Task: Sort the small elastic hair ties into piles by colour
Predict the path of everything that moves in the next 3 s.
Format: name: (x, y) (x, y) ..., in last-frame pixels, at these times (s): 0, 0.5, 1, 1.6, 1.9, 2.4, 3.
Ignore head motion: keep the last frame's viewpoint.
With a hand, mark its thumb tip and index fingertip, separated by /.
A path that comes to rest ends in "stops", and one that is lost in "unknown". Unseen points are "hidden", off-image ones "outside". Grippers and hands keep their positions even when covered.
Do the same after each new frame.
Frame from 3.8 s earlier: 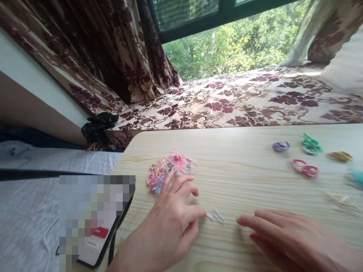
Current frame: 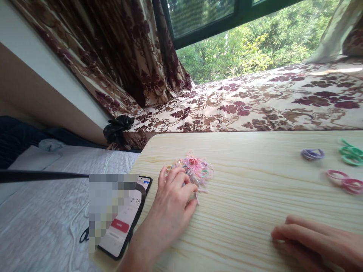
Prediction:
left hand: (191, 196)/(198, 197) (191, 193)/(196, 201) (214, 207)/(220, 218) (259, 235)/(265, 250) (243, 223)/(252, 235) (228, 212)/(241, 214) (232, 215)/(242, 218)

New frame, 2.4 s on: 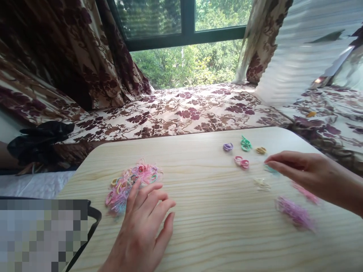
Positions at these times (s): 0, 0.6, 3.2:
left hand: (167, 209)/(177, 206) (171, 210)/(178, 210) (164, 203)/(168, 211)
right hand: (265, 163)/(264, 167) (259, 167)/(258, 172) (204, 223)/(201, 234)

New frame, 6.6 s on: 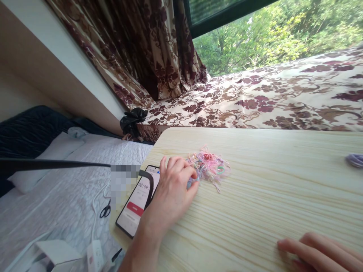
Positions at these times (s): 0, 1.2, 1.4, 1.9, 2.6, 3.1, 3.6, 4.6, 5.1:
thin pink elastic: hidden hidden hidden hidden (272, 219) (260, 211) (262, 211) (292, 246) outside
thin pale yellow elastic: hidden hidden hidden hidden (271, 210) (256, 206) (244, 197) (237, 200) (237, 200)
left hand: (193, 177)/(196, 181) (203, 170)/(206, 172) (203, 167)/(205, 172) (203, 169)/(208, 174) (246, 207)/(256, 205) (255, 210)/(253, 210) (241, 199)/(251, 201) (251, 210)/(266, 208) (245, 206)/(264, 206)

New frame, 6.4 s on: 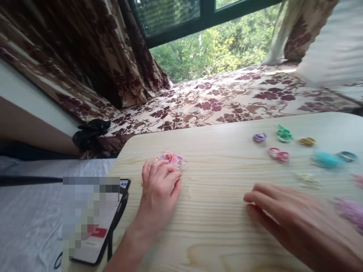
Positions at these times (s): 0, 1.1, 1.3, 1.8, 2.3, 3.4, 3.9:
left hand: (176, 176)/(182, 178) (207, 197)/(210, 207) (211, 201)/(214, 209) (199, 193)/(209, 196) (193, 187)/(204, 187) (182, 178)/(189, 177) (189, 175)/(191, 180)
right hand: (253, 200)/(265, 217) (231, 207)/(220, 206) (230, 206)/(219, 206) (250, 190)/(248, 204) (317, 168)/(312, 177) unknown

